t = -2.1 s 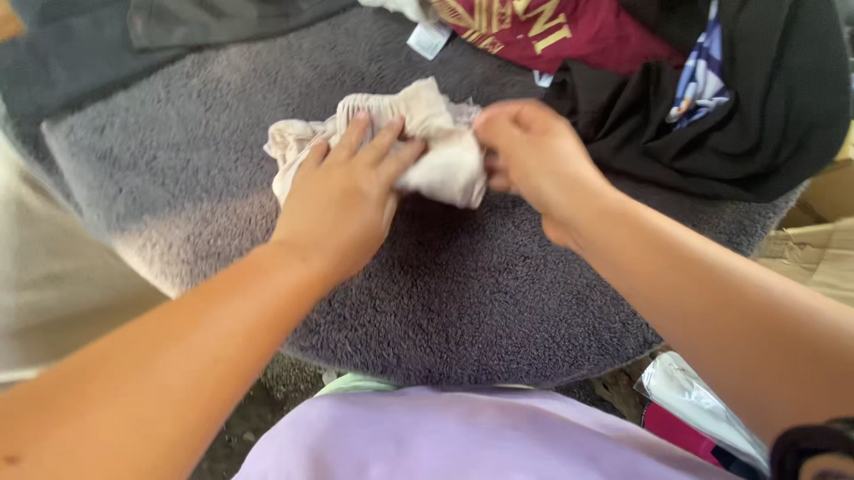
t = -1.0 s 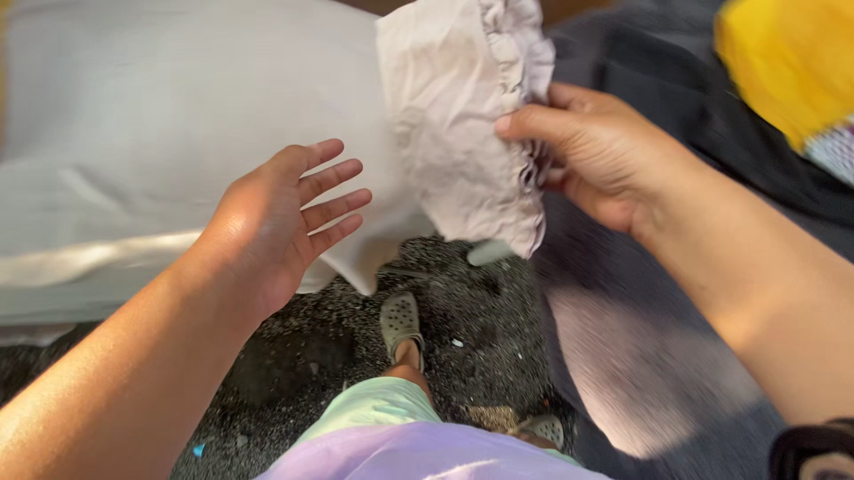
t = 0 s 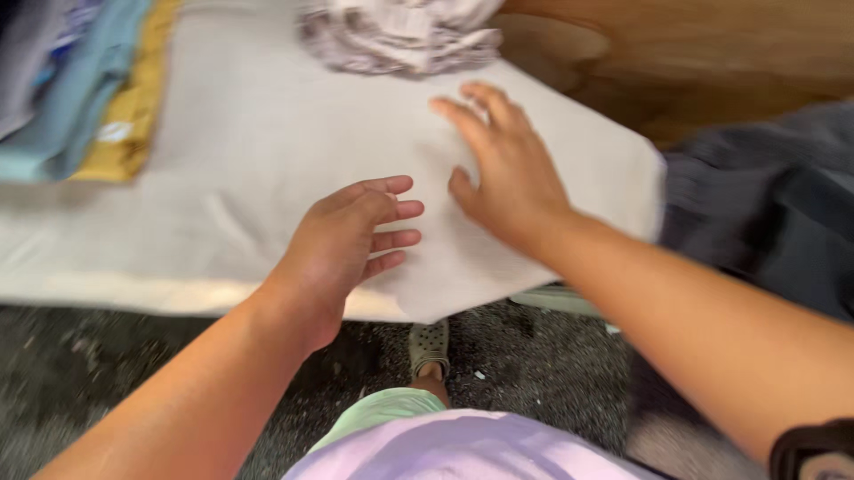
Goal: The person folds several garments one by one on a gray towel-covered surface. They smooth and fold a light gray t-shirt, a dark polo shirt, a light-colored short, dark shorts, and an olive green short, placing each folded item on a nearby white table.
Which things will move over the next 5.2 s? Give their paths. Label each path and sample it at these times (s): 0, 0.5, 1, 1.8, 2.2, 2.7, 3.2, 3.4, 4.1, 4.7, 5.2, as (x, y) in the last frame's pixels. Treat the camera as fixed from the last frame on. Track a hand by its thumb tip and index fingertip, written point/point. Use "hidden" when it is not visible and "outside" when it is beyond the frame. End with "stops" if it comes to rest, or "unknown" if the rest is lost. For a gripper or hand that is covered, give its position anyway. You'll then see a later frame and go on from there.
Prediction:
left hand: (389, 198)/(410, 188) (764, 314)/(759, 314) outside outside outside outside (768, 423)/(751, 406) (806, 468)/outside outside outside/(784, 438) outside
right hand: (460, 178)/(442, 104) (824, 463)/(844, 416) outside outside outside outside outside outside outside outside outside

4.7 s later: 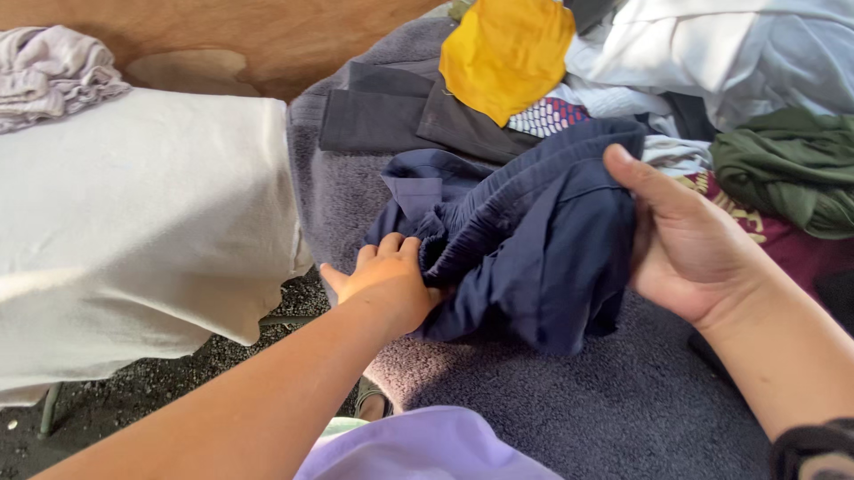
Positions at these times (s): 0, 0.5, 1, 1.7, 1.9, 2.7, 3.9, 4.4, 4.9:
navy blue shorts: (514, 240) (539, 183) (484, 289) (515, 271) (501, 146) (681, 136) (502, 247) (483, 243) (522, 227)
left hand: (448, 282)/(414, 238) (419, 112)/(391, 95) (439, 260)/(423, 257) (443, 137)/(433, 170) (515, 48)/(479, 105) outside/(700, 13) (384, 186)/(370, 177) (379, 183)/(379, 194) (383, 158)/(382, 167)
right hand: (611, 153)/(574, 164) (644, 185)/(630, 177) (643, 223)/(614, 220) (671, 198)/(657, 198) (557, 122)/(584, 61) (808, 228)/(840, 223) (626, 326)/(627, 332) (589, 220)/(561, 215) (813, 182)/(734, 158)

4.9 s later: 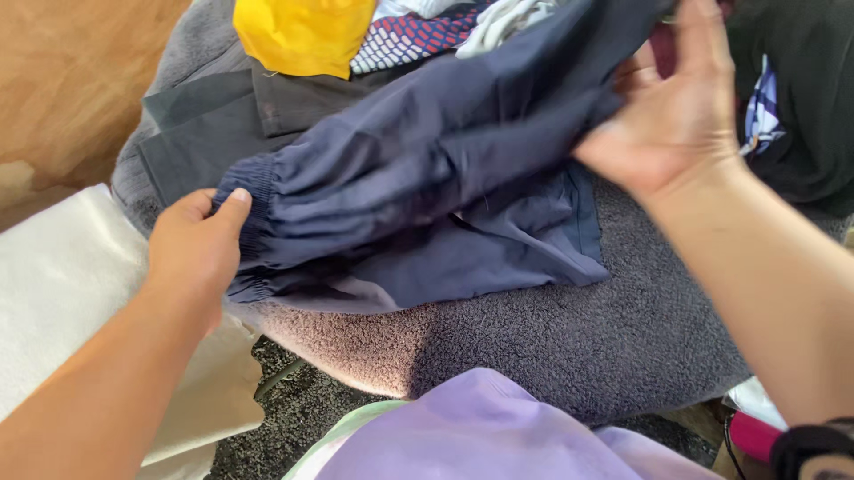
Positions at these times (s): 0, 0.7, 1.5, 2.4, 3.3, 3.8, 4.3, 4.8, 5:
navy blue shorts: (427, 180) (414, 197) (412, 203) (413, 197) (438, 213) (397, 65) (427, 231) (427, 240) (413, 245)
left hand: (244, 193)/(251, 200) (224, 194)/(186, 199) (237, 157)/(255, 167) (264, 231)/(280, 236) (386, 233)/(390, 249) outside/(219, 24) (321, 266)/(301, 280) (345, 272)/(294, 251) (357, 275)/(355, 282)
right hand: outside/(580, 2) (551, 226)/(559, 238) (555, 156)/(563, 180) (569, 261)/(573, 263) (474, 152)/(489, 144) outside (495, 289)/(518, 308) (516, 306)/(517, 317) (450, 309)/(418, 328)

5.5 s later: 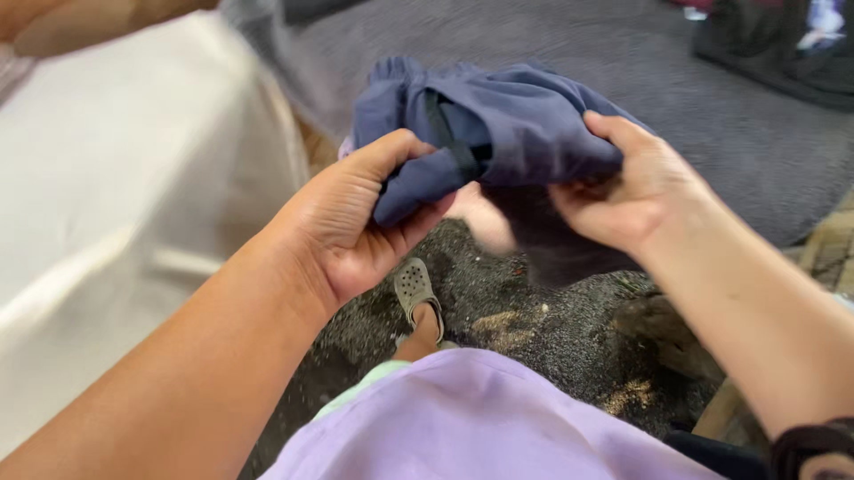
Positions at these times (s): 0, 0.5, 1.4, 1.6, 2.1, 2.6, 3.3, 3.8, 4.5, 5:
navy blue shorts: (487, 133) outside hidden hidden hidden hidden hidden hidden hidden hidden
left hand: (427, 146)/(429, 165) outside unknown
right hand: (591, 113)/(563, 136) (137, 214)/(112, 105) unknown

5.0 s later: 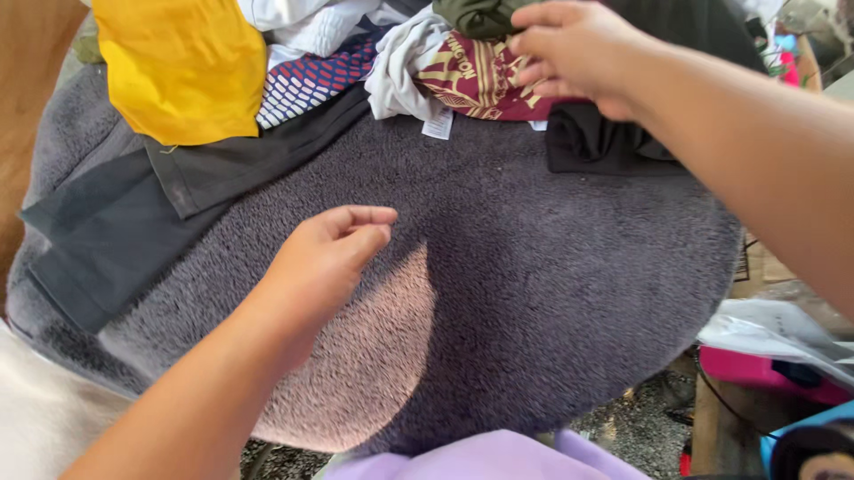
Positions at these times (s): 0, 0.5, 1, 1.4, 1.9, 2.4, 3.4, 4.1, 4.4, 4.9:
olive green garment: (480, 16) outside (542, 82) (518, 197) (557, 217) (565, 249) (475, 188) (453, 227) (473, 247) (448, 201)
left hand: (381, 238)/(393, 226) (412, 77)/(425, 101) (506, 147)/(525, 137) (532, 217)/(442, 185) (500, 63)/(482, 71) (599, 75)/(575, 66) (189, 46)/(197, 14) (293, 161)/(295, 150) (385, 248)/(376, 261) (389, 215)/(403, 223)
right hand: (517, 47)/(513, 31) (490, 41)/(482, 41) (593, 52)/(559, 77) (538, 46)/(499, 85) (669, 6)/(614, 42) (662, 72)/(604, 45) (577, 159)/(583, 124) (557, 196)/(539, 157) (572, 205)/(529, 201) (551, 182)/(472, 237)

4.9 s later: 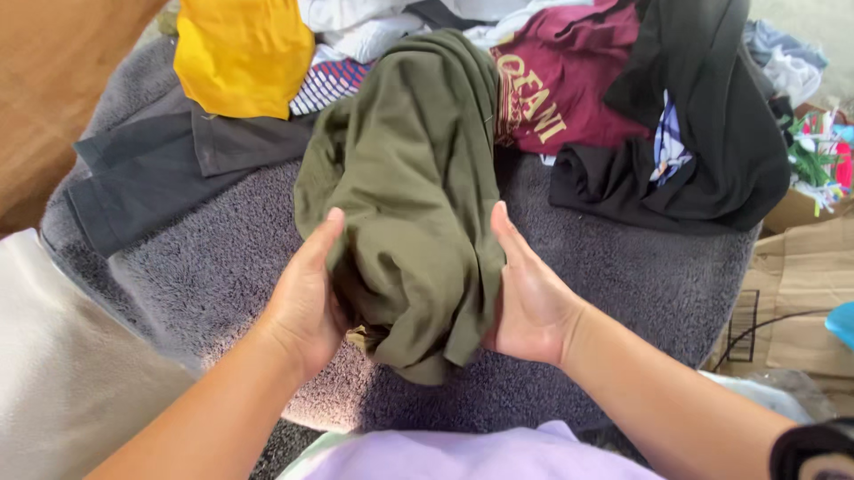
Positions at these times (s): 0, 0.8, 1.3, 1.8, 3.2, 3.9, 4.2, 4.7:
olive green garment: (407, 207) (435, 201) (401, 200) (445, 179) (429, 303) (398, 409) (425, 267) (401, 316)
left hand: (338, 206)/(368, 221) (236, 100)/(276, 111) (188, 46)/(217, 73) outside/(273, 4) (268, 150)/(245, 69) (228, 225)/(239, 243) (260, 12)/(267, 58) (262, 198)/(264, 198)
right hand: (497, 204)/(422, 246) (669, 218)/(622, 207) (659, 241)/(623, 224) outside/(792, 176) (611, 418)/(663, 336) (687, 465)/(651, 407) (712, 222)/(743, 197) (682, 311)/(680, 320)

